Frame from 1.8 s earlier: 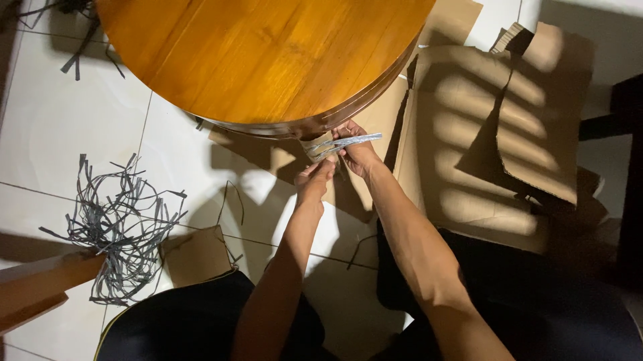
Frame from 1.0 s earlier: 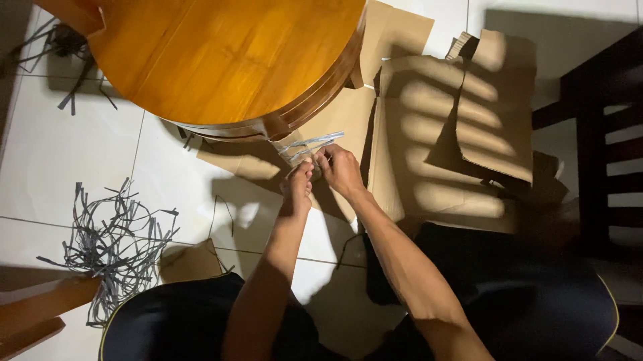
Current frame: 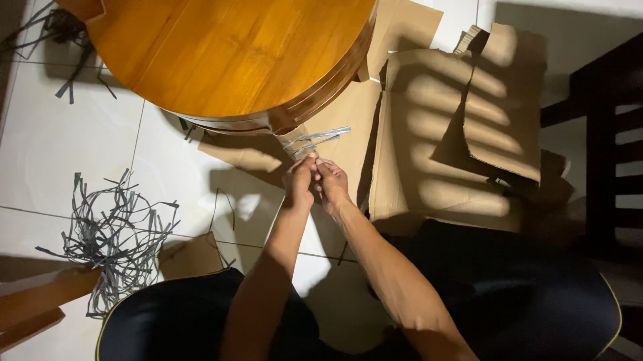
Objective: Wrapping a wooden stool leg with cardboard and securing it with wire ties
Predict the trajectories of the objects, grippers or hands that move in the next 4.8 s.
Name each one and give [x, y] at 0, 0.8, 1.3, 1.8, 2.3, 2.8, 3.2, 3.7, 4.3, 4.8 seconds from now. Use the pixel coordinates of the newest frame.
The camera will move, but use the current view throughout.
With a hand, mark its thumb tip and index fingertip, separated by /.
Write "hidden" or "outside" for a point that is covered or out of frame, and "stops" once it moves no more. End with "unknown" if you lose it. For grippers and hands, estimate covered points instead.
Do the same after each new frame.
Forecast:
left hand: [312, 158]/[312, 163] [312, 158]/[310, 161] [314, 158]/[309, 160] [315, 161]/[314, 155] [309, 161]/[309, 158] [303, 169]/[296, 163] [311, 175]/[305, 159] [314, 168]/[311, 152] [310, 169]/[307, 158] [299, 173]/[298, 164]
right hand: [317, 162]/[316, 161] [320, 163]/[317, 156] [319, 155]/[315, 154] [319, 156]/[314, 156] [326, 149]/[322, 151] [336, 159]/[335, 162] [326, 147]/[323, 142] [317, 151]/[314, 150] [318, 151]/[315, 152] [312, 155]/[313, 153]

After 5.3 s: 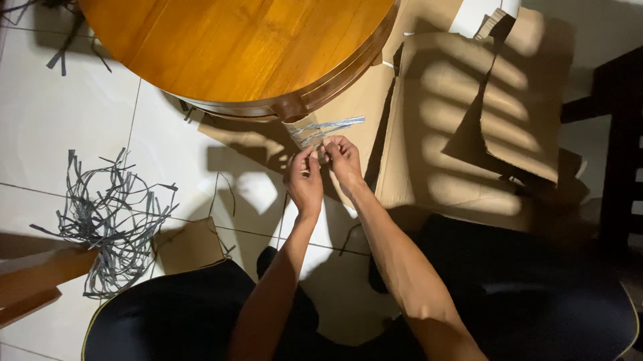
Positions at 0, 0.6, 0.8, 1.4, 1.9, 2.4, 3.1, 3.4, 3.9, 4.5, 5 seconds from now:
left hand: [313, 155]/[312, 149] [320, 145]/[315, 143] [327, 145]/[322, 140] [326, 148]/[322, 144] [321, 154]/[320, 150] [321, 157]/[320, 154] [324, 159]/[324, 156] [325, 160]/[325, 157] [327, 160]/[326, 156] [315, 153]/[316, 147] [314, 148]/[314, 149]
right hand: [327, 142]/[325, 142] [334, 150]/[328, 150] [330, 155]/[328, 153] [328, 160]/[326, 162] [333, 148]/[329, 146] [325, 148]/[324, 146] [327, 145]/[324, 145] [325, 142]/[323, 146] [325, 145]/[322, 146] [326, 151]/[323, 148] [326, 154]/[322, 150]

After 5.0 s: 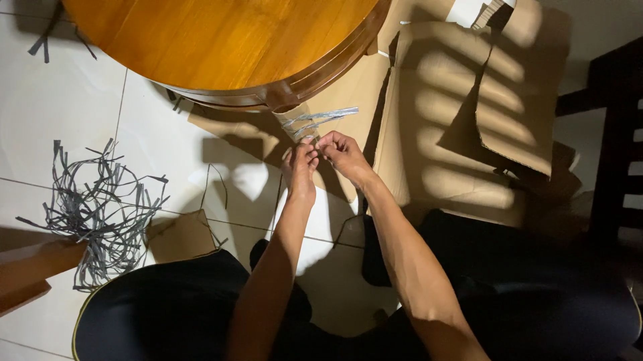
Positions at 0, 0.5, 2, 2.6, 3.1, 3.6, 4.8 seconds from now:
left hand: [309, 142]/[308, 143] [309, 142]/[305, 142] [299, 138]/[303, 140] [297, 140]/[298, 142] [296, 138]/[299, 141] [296, 137]/[296, 141] [286, 146]/[288, 153]
right hand: [321, 148]/[317, 144] [321, 148]/[313, 141] [313, 134]/[311, 140] [328, 130]/[324, 135] [313, 136]/[315, 142] [349, 135]/[349, 138] [352, 115]/[352, 120]

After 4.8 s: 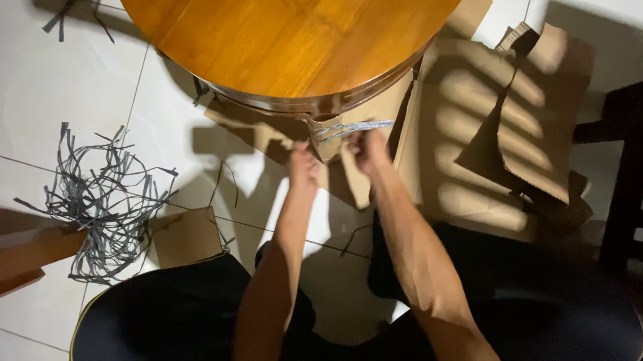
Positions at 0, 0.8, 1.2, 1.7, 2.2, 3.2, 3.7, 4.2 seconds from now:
thin dark wire tie: [328, 151] [326, 131] [325, 131] [333, 147] [332, 150] [330, 146] [333, 149] [337, 152]
left hand: [296, 146]/[298, 153] [287, 119]/[294, 119] [297, 125]/[295, 124] [319, 148]/[320, 145] [333, 139]/[331, 136] [329, 153]/[334, 147] [332, 161]/[335, 157] [330, 167]/[333, 165]
right hand: [366, 121]/[366, 126] [347, 107]/[346, 108] [353, 112]/[349, 116] [346, 142]/[341, 146] [337, 155]/[329, 159] [333, 141]/[332, 142] [337, 141]/[337, 142] [346, 142]/[346, 141]

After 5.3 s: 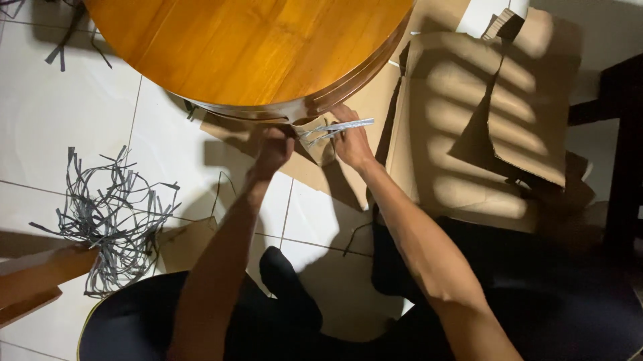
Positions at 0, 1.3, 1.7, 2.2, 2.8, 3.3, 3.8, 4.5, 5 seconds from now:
thin dark wire tie: [314, 141] [319, 150] [324, 152] [333, 151] [329, 151] [335, 151] [327, 150] [332, 150] [328, 159]
left hand: [293, 137]/[287, 143] [307, 148]/[304, 145] [325, 146]/[321, 143] [328, 144]/[322, 143] [323, 148]/[321, 143] [325, 149]/[326, 153] [324, 150]/[322, 155] [329, 156]/[325, 155] [325, 170]/[322, 164]
right hand: [335, 127]/[326, 111] [333, 153]/[327, 157] [332, 164]/[326, 166] [337, 156]/[342, 158] [335, 155]/[334, 162] [348, 143]/[337, 147] [330, 148]/[325, 152] [343, 141]/[343, 141] [335, 130]/[334, 128]

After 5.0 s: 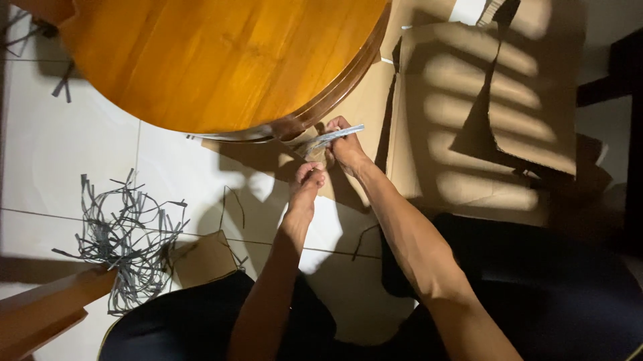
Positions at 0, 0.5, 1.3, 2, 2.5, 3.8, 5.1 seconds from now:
left hand: [322, 170]/[319, 164] [315, 159]/[317, 162] [319, 150]/[316, 158] [321, 151]/[316, 155] [324, 150]/[319, 153] [313, 143]/[318, 142] [319, 141]/[322, 146]
right hand: [328, 129]/[326, 128] [326, 132]/[324, 128] [326, 142]/[322, 137] [326, 144]/[327, 147] [329, 141]/[330, 146] [327, 151]/[324, 152] [327, 153]/[326, 151]

